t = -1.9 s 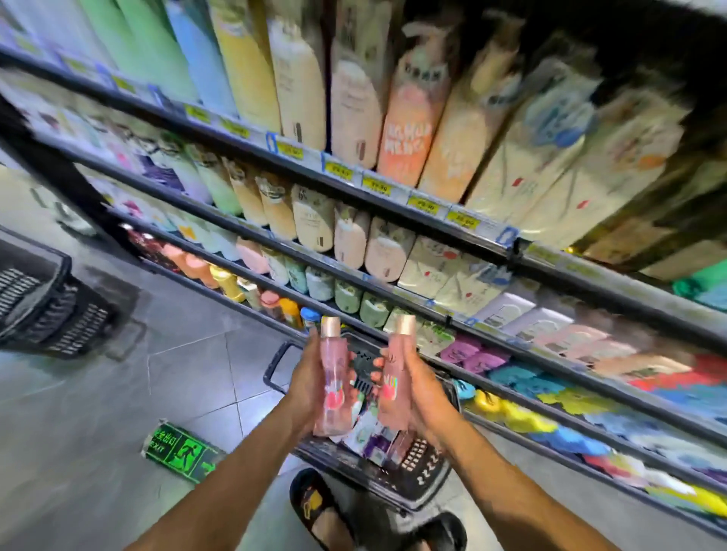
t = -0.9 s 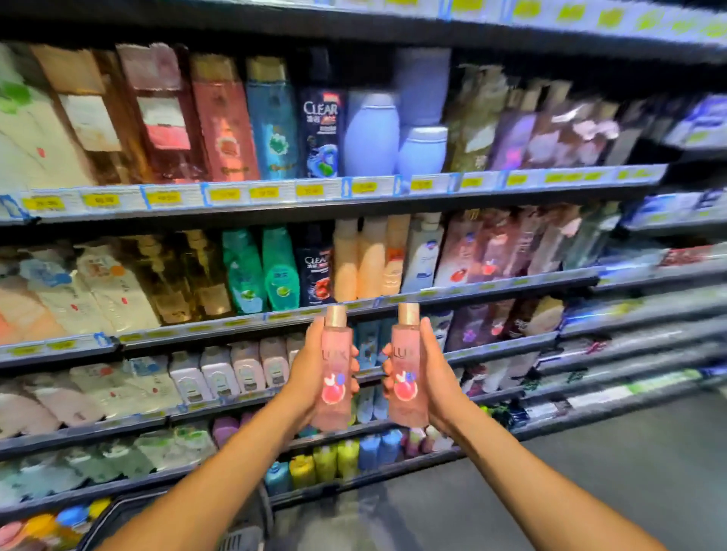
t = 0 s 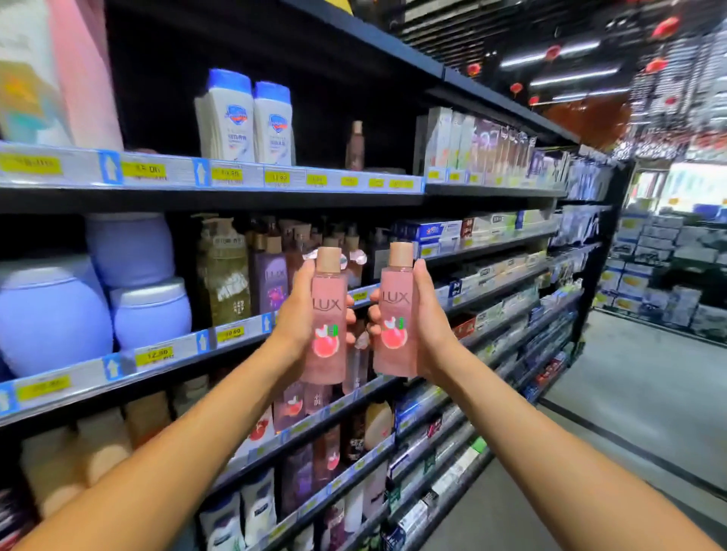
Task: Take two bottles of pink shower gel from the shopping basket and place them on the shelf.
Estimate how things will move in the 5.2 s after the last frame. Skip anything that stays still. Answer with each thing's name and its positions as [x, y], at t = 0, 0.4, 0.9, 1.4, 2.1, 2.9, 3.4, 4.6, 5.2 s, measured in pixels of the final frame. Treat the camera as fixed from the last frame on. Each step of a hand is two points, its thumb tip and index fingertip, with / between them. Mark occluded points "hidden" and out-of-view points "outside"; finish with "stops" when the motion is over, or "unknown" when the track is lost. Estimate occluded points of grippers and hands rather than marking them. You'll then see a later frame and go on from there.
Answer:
pink LUX shower gel bottle: [326, 318] [343, 265] [374, 226] [411, 201] [405, 166] [405, 168] [406, 168] [417, 160] [419, 132]
pink LUX shower gel bottle: [396, 311] [399, 272] [393, 225] [407, 203] [393, 120] [379, 151] [375, 152] [365, 152] [365, 152]
left hand: [313, 259]/[351, 296] [334, 219]/[366, 252] [359, 187]/[385, 223] [388, 161]/[406, 197] [386, 125]/[395, 163] [389, 129]/[389, 165] [388, 128]/[392, 165] [409, 121]/[401, 155] [417, 129]/[409, 121]
right hand: [413, 260]/[373, 300] [414, 226]/[379, 260] [417, 185]/[388, 215] [425, 182]/[413, 200] [412, 111]/[403, 111] [397, 162]/[391, 150] [395, 176]/[390, 161] [413, 169]/[413, 181] [414, 170]/[416, 184]

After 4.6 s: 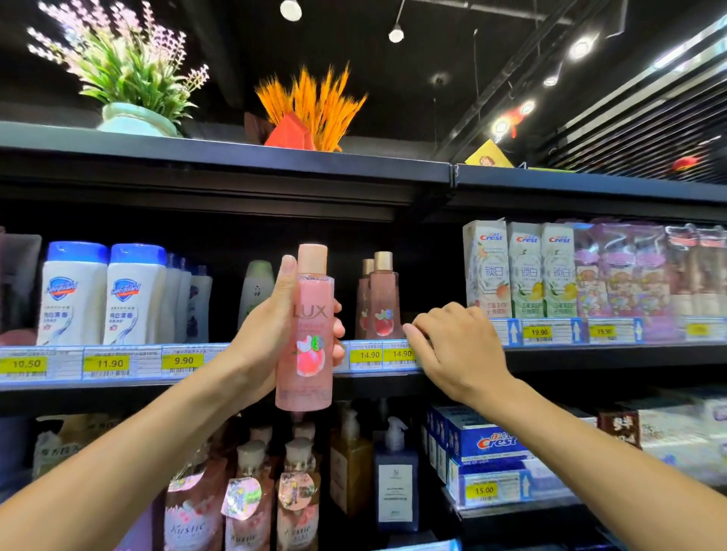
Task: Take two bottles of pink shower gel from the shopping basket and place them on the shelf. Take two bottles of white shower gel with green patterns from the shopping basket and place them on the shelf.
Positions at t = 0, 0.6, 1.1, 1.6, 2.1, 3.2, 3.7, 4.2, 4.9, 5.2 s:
pink LUX shower gel bottle: [307, 329] [386, 268] [388, 297] [388, 298] [388, 299] [349, 303] hidden hidden hidden hidden
left hand: [313, 257]/[343, 310] [397, 262]/[394, 251] [396, 311]/[380, 291] [394, 320]/[381, 312] [393, 321]/[375, 310] [124, 506]/[138, 435] unknown
right hand: [408, 325]/[423, 344] [417, 327]/[433, 350] [411, 332]/[430, 349] [411, 334]/[431, 352] [412, 335]/[430, 351] [203, 472]/[216, 422] unknown

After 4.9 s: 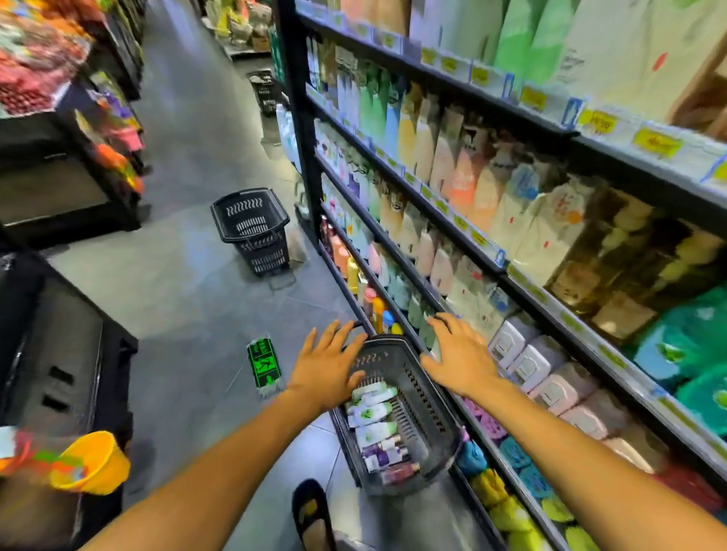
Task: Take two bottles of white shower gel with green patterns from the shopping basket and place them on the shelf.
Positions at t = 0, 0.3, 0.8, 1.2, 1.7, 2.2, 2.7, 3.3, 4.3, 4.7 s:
white shower gel bottle with green cap: [376, 434] [376, 434] [376, 434] [376, 434] [383, 430] [390, 440] [402, 449] [394, 416] [431, 368] [550, 548]
white shower gel bottle with green cap: [370, 415] [370, 415] [370, 415] [370, 415] [370, 415] [379, 410] [377, 418] [370, 397] [388, 350] [476, 459]
left hand: [365, 369]/[362, 329] [353, 352]/[357, 326] [365, 385]/[371, 367] [365, 409]/[370, 395] [358, 404]/[362, 394] [368, 419]/[368, 404] [370, 429]/[361, 412] [366, 403]/[354, 388] [395, 356]/[397, 345] [494, 505]/[496, 473]
right hand: [419, 354]/[430, 319] [401, 336]/[414, 313] [390, 397]/[400, 396] [374, 437]/[376, 436] [374, 422]/[371, 435] [390, 431]/[391, 436] [402, 440]/[402, 443] [383, 400]/[396, 411] [443, 352]/[435, 357] [576, 531]/[573, 524]

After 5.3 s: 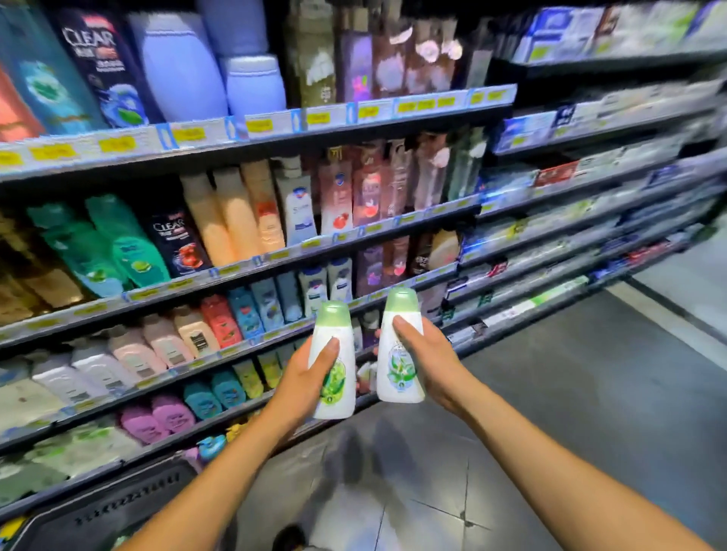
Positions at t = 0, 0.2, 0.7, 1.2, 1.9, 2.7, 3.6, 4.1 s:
white shower gel bottle with green cap: [401, 347] [450, 338] [525, 275] [510, 218] [499, 80] outside outside outside
white shower gel bottle with green cap: [333, 361] [380, 347] [466, 291] [456, 242] [416, 122] outside outside outside
left hand: [339, 342]/[346, 345] [392, 325]/[396, 331] [478, 262]/[481, 273] [466, 212]/[471, 217] [443, 80]/[439, 93] outside outside outside
right hand: [399, 321]/[393, 326] [445, 314]/[439, 319] [518, 257]/[512, 268] [501, 205]/[493, 213] [466, 76]/[451, 86] outside outside outside

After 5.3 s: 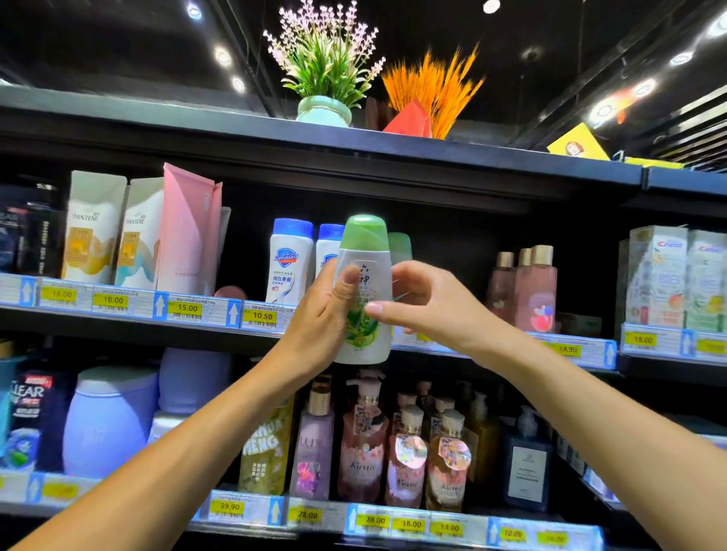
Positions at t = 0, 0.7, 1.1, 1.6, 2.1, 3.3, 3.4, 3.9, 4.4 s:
white shower gel bottle with green cap: [362, 291] [446, 268] [447, 282] [441, 281] [437, 281] hidden hidden hidden hidden
left hand: [356, 264]/[373, 266] [375, 363]/[382, 328] [372, 365]/[381, 328] [371, 363]/[381, 328] [371, 364]/[381, 330] outside outside unknown
right hand: [368, 309]/[373, 288] [446, 283]/[447, 269] [449, 309]/[448, 293] [447, 319]/[449, 287] [441, 319]/[446, 290] outside outside unknown

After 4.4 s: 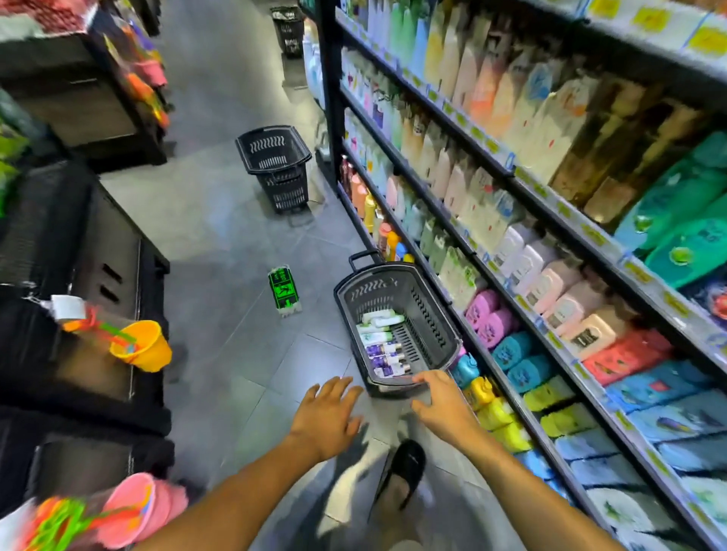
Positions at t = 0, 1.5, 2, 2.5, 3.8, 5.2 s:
white shower gel bottle with green cap: [384, 322] [384, 322] [391, 320] [389, 319] [401, 347] [421, 257]
white shower gel bottle with green cap: [378, 315] [378, 315] [378, 315] [378, 315] [383, 316] [378, 222]
left hand: [358, 420]/[356, 396] [375, 317]/[378, 310] [378, 325]/[383, 316] [383, 314]/[383, 319] [374, 316]/[374, 317] [388, 206]/[385, 230]
right hand: [415, 406]/[414, 387] [396, 332]/[398, 329] [400, 342]/[399, 340] [398, 328]/[394, 332] [405, 338]/[405, 343] [426, 239]/[424, 245]

